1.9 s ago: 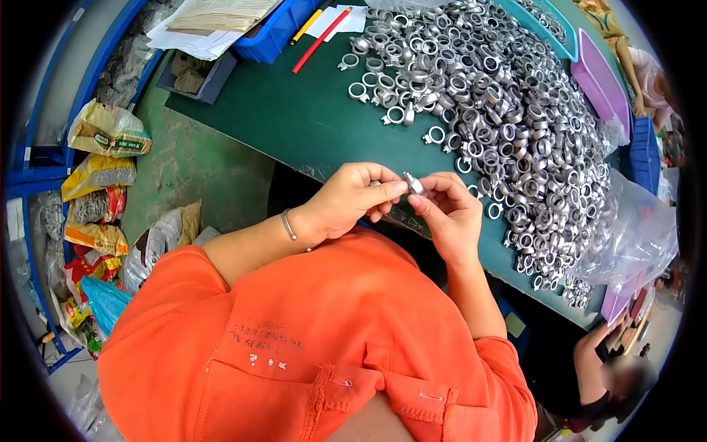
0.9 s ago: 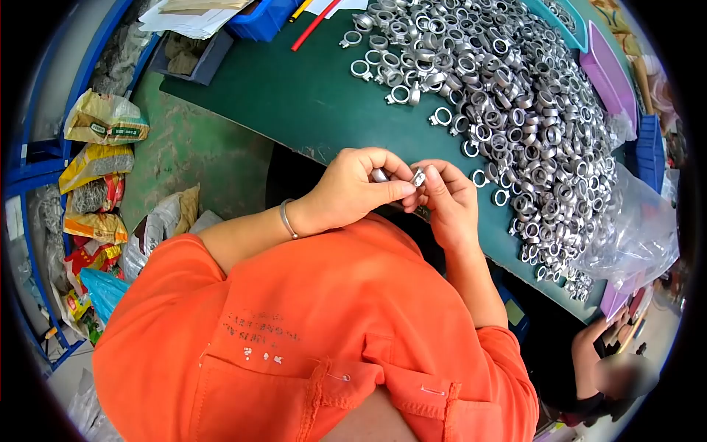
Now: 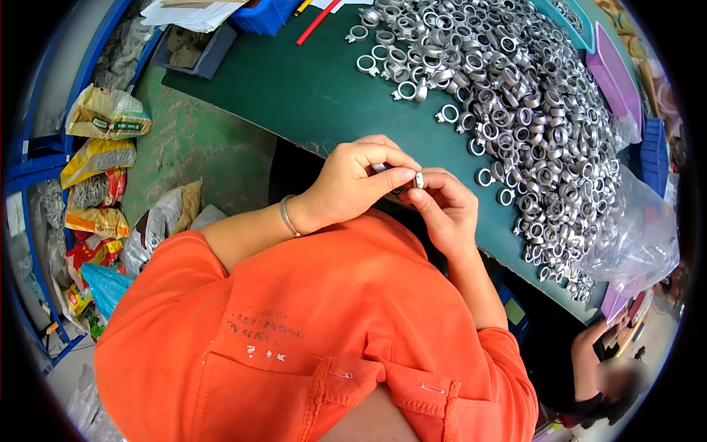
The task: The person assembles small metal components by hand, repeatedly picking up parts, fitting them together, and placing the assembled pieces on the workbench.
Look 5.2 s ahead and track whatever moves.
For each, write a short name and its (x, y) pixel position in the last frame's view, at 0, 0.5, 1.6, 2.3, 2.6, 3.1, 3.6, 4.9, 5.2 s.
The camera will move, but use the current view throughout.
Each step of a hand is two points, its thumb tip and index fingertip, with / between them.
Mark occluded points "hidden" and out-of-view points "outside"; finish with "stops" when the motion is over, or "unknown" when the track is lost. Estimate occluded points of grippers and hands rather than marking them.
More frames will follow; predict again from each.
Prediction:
silver metal ring clamp: (419, 180) (419, 185) (375, 147) (385, 164) (384, 153) (384, 150) hidden hidden hidden
silver metal ring clamp: (449, 113) (449, 113) (426, 134) (422, 166) (421, 162) (386, 175) hidden hidden hidden
silver metal ring clamp: (466, 122) (466, 122) (466, 122) (466, 122) (466, 122) (465, 124) hidden (436, 157) (419, 174)
left hand: (407, 174)/(415, 170) (408, 180)/(417, 176) (399, 154)/(402, 154) (412, 175)/(410, 174) (411, 168)/(414, 161) (398, 157)/(407, 151) (387, 155)/(398, 149) (369, 188)/(373, 179) (361, 206)/(364, 205)
right hand: (409, 193)/(411, 184) (408, 194)/(411, 185) (429, 148)/(433, 141) (439, 163)/(436, 147) (422, 172)/(429, 155) (478, 136)/(471, 112) (399, 175)/(407, 154) (425, 166)/(439, 165) (417, 190)/(432, 181)

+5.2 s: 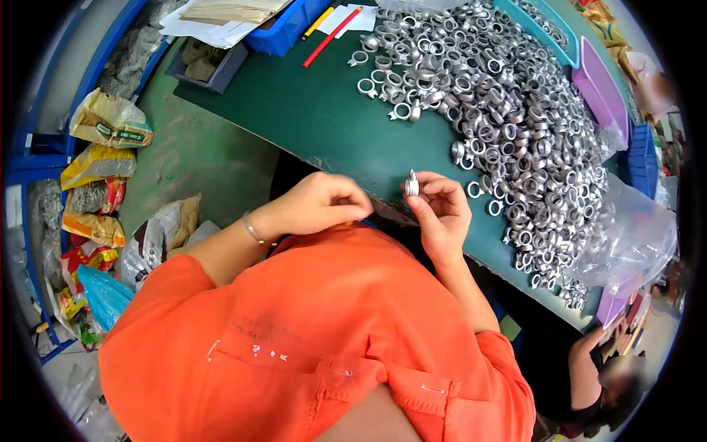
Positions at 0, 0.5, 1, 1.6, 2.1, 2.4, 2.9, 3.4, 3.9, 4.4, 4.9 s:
silver metal ring clamp: (412, 185) (421, 193) (423, 185) (391, 170) (388, 183) (386, 181) hidden hidden hidden hidden hidden
silver metal ring clamp: (458, 151) (458, 151) (458, 151) (425, 175) (422, 179) (421, 182) (369, 171) (365, 158) (375, 174) hidden hidden
silver metal ring clamp: (415, 112) (415, 112) (415, 112) (415, 112) (415, 112) (415, 112) (415, 112) (404, 162) (413, 178) (378, 190) (379, 171)
silver metal ring clamp: hidden hidden hidden hidden hidden hidden hidden hidden hidden (431, 98) (410, 173)
left hand: (360, 214)/(362, 214) (409, 203)/(412, 199) (406, 175)/(415, 175) (414, 182)/(413, 173) (410, 193)/(411, 190) (409, 189)/(411, 184) (370, 142)/(385, 151) (394, 168)/(396, 164) (401, 187)/(401, 182) (391, 168)/(394, 174) (405, 176)/(406, 179)
right hand: (411, 200)/(424, 191) (411, 209)/(433, 190) (416, 195)/(429, 177) (430, 176)/(433, 165) (414, 197)/(418, 173) (415, 197)/(422, 171) (422, 136)/(426, 129) (403, 176)/(402, 170) (416, 171)/(409, 161) (442, 105)/(440, 88) (405, 187)/(414, 182)

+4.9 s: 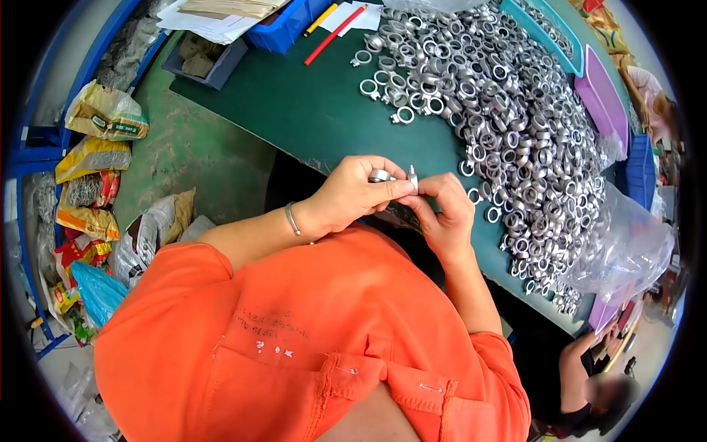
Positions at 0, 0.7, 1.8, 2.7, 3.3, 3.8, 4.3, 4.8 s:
silver metal ring clamp: (404, 115) (404, 115) (413, 181) (358, 152) (320, 107) (332, 114) hidden hidden
left hand: (407, 183)/(407, 185) (391, 173)/(404, 172) (363, 231)/(368, 225) (361, 160)/(370, 154) (333, 105)/(332, 99) (344, 113)/(333, 105) unknown
right hand: (406, 194)/(416, 189) (407, 200)/(413, 182) (414, 192)/(412, 185) (397, 109)/(391, 87) (377, 132)/(368, 105) (350, 116)/(341, 85) (366, 135)/(355, 112) (399, 176)/(388, 162)

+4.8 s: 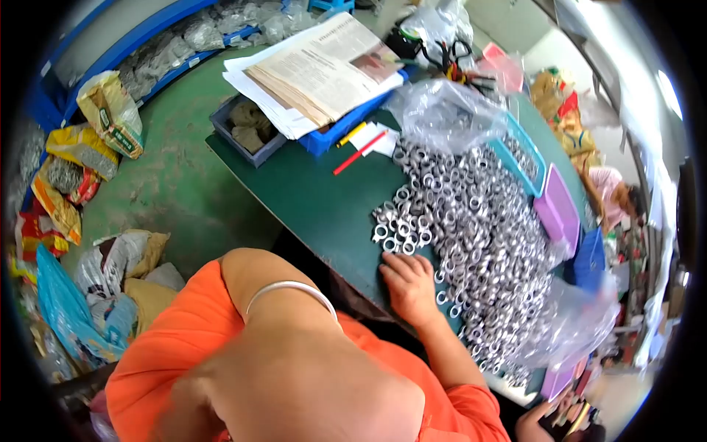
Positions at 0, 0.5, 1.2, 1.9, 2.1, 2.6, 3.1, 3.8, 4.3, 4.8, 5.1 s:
silver metal ring clamp: hidden (416, 278) (409, 292) (375, 289) (378, 284) (385, 271) (382, 283) hidden hidden hidden hidden
silver metal ring clamp: hidden (411, 248) (411, 248) (411, 248) (409, 249) (406, 275) (408, 285) (375, 276) (378, 286) (379, 281) (365, 274)
silver metal ring clamp: hidden hidden hidden hidden hidden (413, 252) (413, 252) (403, 275) (407, 287) (402, 286) (387, 284)
left hand: outside outside (403, 299)/(403, 294) (390, 278)/(392, 284) (395, 282)/(393, 284) (405, 276)/(404, 281) (399, 294)/(402, 288) (394, 278)/(394, 278) (398, 293)/(399, 290) (400, 293)/(403, 280) (384, 283)/(389, 277)
right hand: (392, 278)/(386, 267) (421, 291)/(424, 285) (414, 296)/(414, 293) (407, 279)/(411, 274) (410, 257)/(414, 253) (403, 287)/(405, 282) (416, 278)/(406, 276) (399, 286)/(400, 283) (411, 283)/(407, 274) (407, 295)/(422, 279) (408, 274)/(411, 266)

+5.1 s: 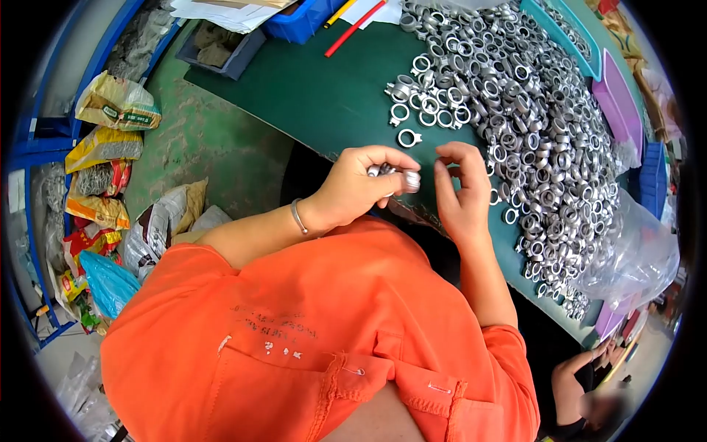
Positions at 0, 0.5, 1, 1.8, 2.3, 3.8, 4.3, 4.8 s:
silver metal ring clamp: (408, 138) (433, 149) (438, 164) (437, 185) (435, 190) (475, 215) (503, 238) (448, 221)
left hand: (406, 180)/(414, 172) (396, 154)/(394, 161) (373, 199)/(377, 204) (393, 209)/(397, 203) (423, 187)/(425, 192) (474, 214)/(473, 218) (497, 247)/(499, 243) (476, 209)/(472, 217)
right hand: (440, 166)/(442, 154) (436, 162)/(441, 159) (436, 167)/(453, 156) (427, 195)/(435, 191) (435, 202)/(433, 189) (470, 228)/(473, 222) (514, 239)/(510, 227) (495, 207)/(504, 204)

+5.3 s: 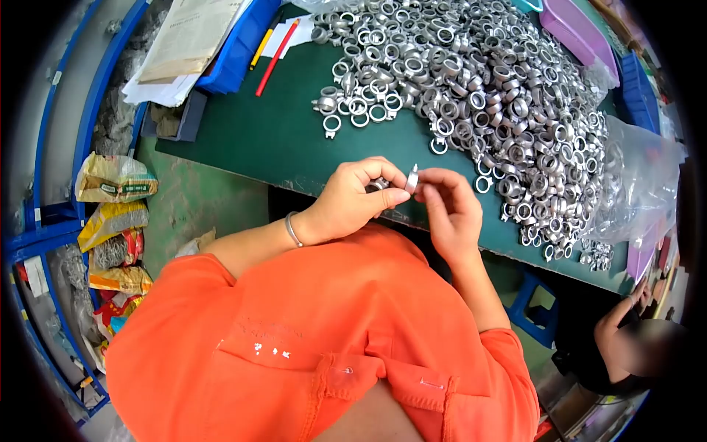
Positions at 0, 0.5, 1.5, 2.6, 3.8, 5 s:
silver metal ring clamp: (412, 180) (414, 188) (374, 175) hidden hidden hidden
silver metal ring clamp: hidden hidden (408, 171) (380, 201) (365, 185) hidden
silver metal ring clamp: hidden hidden hidden (440, 130) (407, 179) hidden
silver metal ring clamp: (439, 145) (439, 145) (439, 145) (439, 145) (439, 145) (416, 184)
left hand: (402, 194)/(404, 191) (399, 197)/(403, 192) (397, 177)/(399, 176) (390, 180)/(394, 185) (390, 191)/(391, 187) (366, 169)/(379, 172)
right hand: (426, 188)/(426, 176) (408, 205)/(415, 179) (407, 184)/(409, 179) (440, 143)/(441, 135) (403, 196)/(410, 170) (415, 199)/(415, 195)

